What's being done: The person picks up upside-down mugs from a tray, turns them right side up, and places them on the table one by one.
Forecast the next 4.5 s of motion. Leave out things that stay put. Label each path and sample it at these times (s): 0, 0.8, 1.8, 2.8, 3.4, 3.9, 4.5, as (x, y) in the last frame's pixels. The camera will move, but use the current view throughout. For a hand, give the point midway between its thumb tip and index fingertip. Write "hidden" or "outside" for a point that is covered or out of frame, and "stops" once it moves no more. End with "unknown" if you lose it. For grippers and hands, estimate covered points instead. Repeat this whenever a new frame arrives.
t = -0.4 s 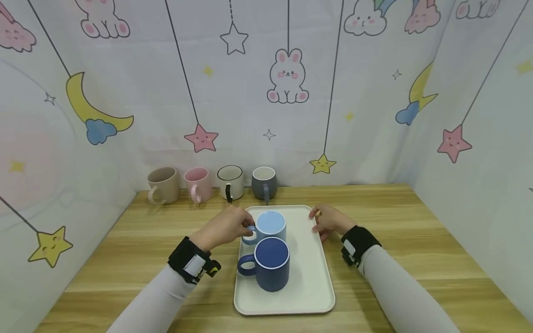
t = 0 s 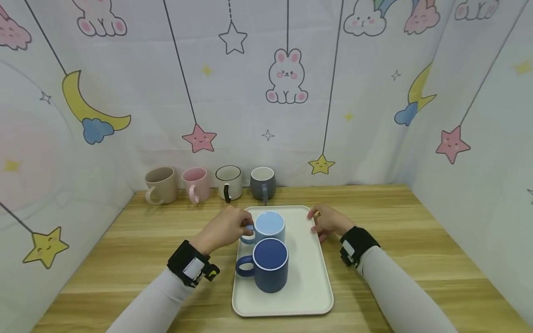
light blue mug: (269, 228) (271, 210) (272, 165) (274, 155) (269, 153) (267, 156) (269, 158)
left hand: (249, 230) (250, 205) (250, 170) (257, 167) (262, 171) (261, 178) (255, 194)
right hand: (305, 223) (305, 223) (304, 224) (268, 181) (275, 170) (275, 171) (278, 173)

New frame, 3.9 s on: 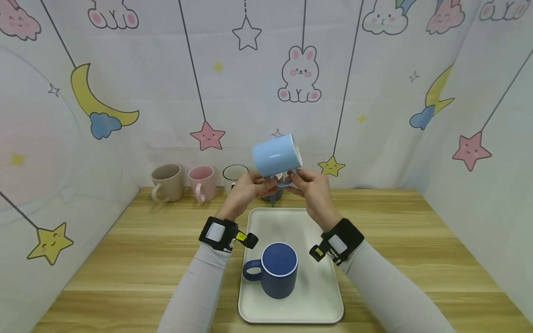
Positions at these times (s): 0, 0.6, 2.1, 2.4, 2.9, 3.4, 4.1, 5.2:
light blue mug: (277, 156) (279, 159) (307, 173) (308, 177) (308, 182) stops
left hand: (271, 179) (264, 195) (247, 214) stops
right hand: (285, 172) (289, 175) (307, 185) (307, 188) (304, 189) (301, 192) (298, 195) (311, 219)

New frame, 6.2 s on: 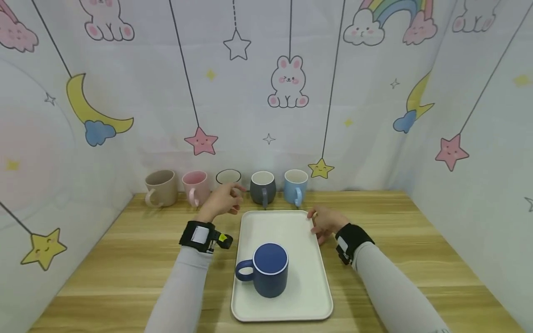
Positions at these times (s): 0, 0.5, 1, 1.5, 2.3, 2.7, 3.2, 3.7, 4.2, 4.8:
dark blue mug: (270, 270) (270, 270) (270, 270) (270, 270) (273, 257) (280, 232) (287, 205) (290, 190) (285, 184) (280, 176)
left hand: (241, 197) (246, 209) (243, 260) (245, 265) (252, 248) (258, 227) (265, 206) (267, 194) (264, 190) (262, 188)
right hand: (305, 225) (305, 224) (305, 224) (305, 224) (305, 224) (305, 224) (304, 223) (304, 225) (304, 224) (277, 200)

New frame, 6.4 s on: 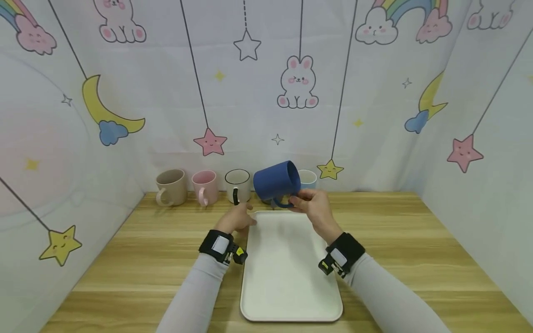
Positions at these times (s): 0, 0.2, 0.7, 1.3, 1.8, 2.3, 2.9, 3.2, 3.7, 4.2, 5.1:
dark blue mug: (277, 181) (276, 182) (294, 170) (325, 160) (337, 163) (344, 170) (338, 180) (335, 183) (332, 186) stops
right hand: (285, 197) (285, 196) (301, 186) (326, 178) (336, 179) (341, 183) (338, 190) (335, 193) (330, 194) stops

